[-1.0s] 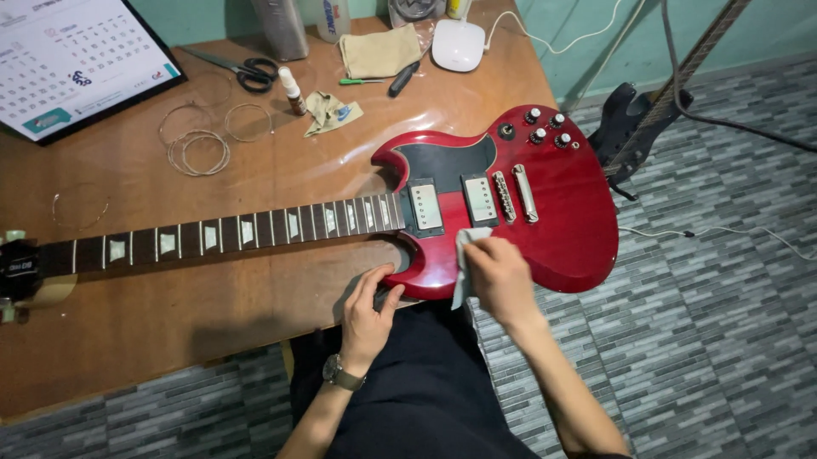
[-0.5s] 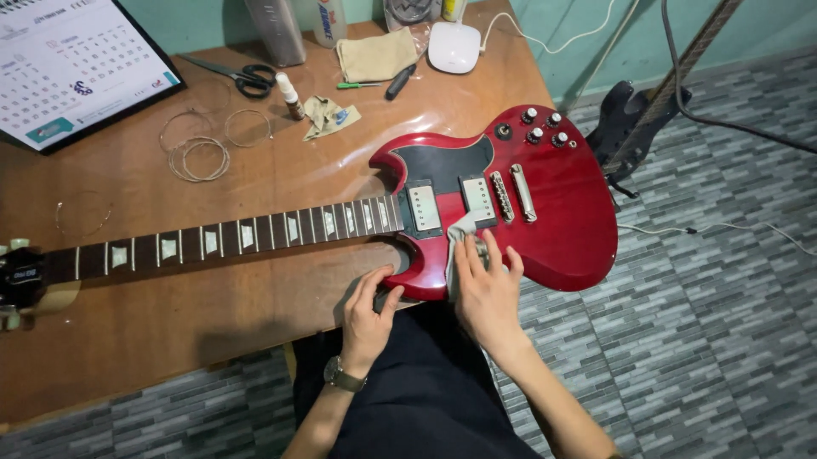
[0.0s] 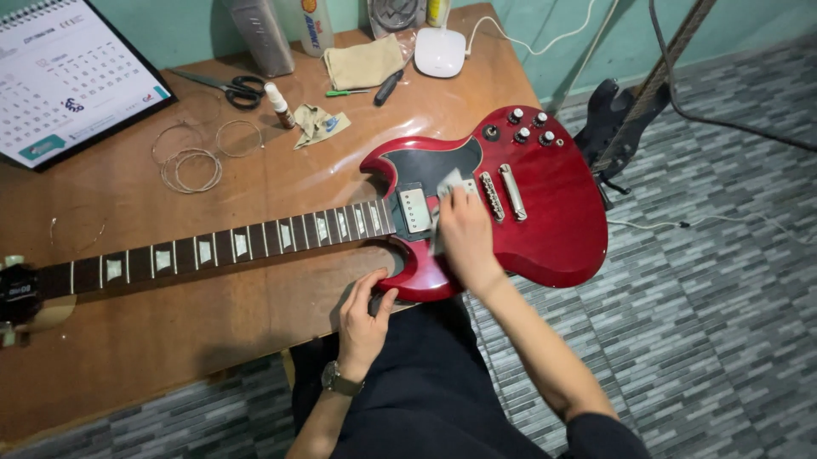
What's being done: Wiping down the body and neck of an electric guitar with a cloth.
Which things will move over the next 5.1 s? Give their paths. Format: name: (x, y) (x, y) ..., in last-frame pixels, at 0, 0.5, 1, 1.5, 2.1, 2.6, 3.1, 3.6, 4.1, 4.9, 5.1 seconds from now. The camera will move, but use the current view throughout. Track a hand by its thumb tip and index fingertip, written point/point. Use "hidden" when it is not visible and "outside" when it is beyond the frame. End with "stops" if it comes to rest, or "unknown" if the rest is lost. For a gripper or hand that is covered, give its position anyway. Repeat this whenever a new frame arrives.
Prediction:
light gray wiping cloth: (448, 194) (425, 181) (430, 154) (380, 153) (415, 147) (462, 146) (416, 145) (492, 149) (484, 147) (426, 182) (407, 182)
right hand: (450, 208)/(448, 204) (443, 196)/(427, 188) (433, 167)/(426, 161) (406, 148)/(404, 149) (438, 168)/(427, 154) (480, 158)/(472, 147) (431, 157)/(419, 148) (506, 158)/(507, 157) (493, 152)/(491, 147) (432, 198)/(426, 192) (422, 201)/(405, 189)

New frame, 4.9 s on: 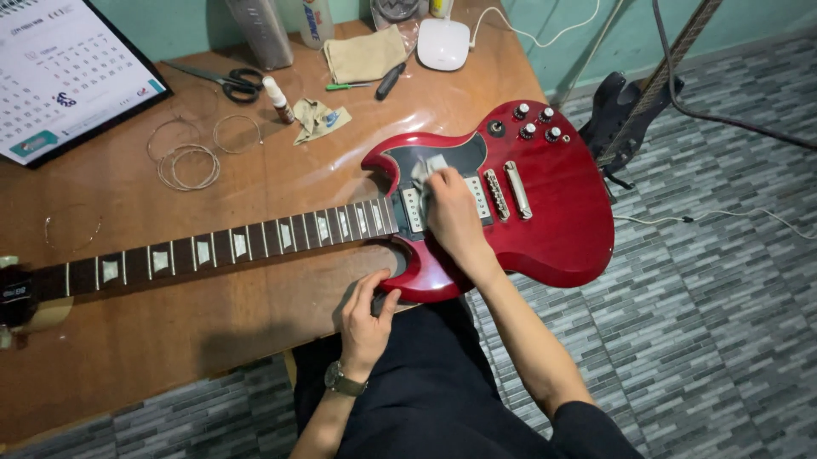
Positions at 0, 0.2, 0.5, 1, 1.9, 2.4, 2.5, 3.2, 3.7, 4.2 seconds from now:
light gray wiping cloth: (426, 177) (407, 177) (409, 198) (396, 225) (445, 255) (384, 270) (371, 275) (384, 279) (579, 256) (434, 258)
left hand: (397, 288)/(388, 269) (397, 288)/(388, 270) (398, 287)/(389, 269) (397, 288)/(386, 270) (397, 287)/(389, 269) (344, 284)/(369, 270) (336, 282)/(359, 264) (357, 280)/(365, 264) (380, 280)/(386, 270) (370, 276)/(385, 272)
right hand: (433, 194)/(427, 187) (423, 197)/(405, 185) (422, 214)/(404, 202) (410, 239)/(394, 220) (458, 260)/(450, 253) (393, 289)/(383, 272) (375, 284)/(365, 271) (392, 309)/(381, 305) (550, 285)/(561, 264) (415, 324)/(419, 273)

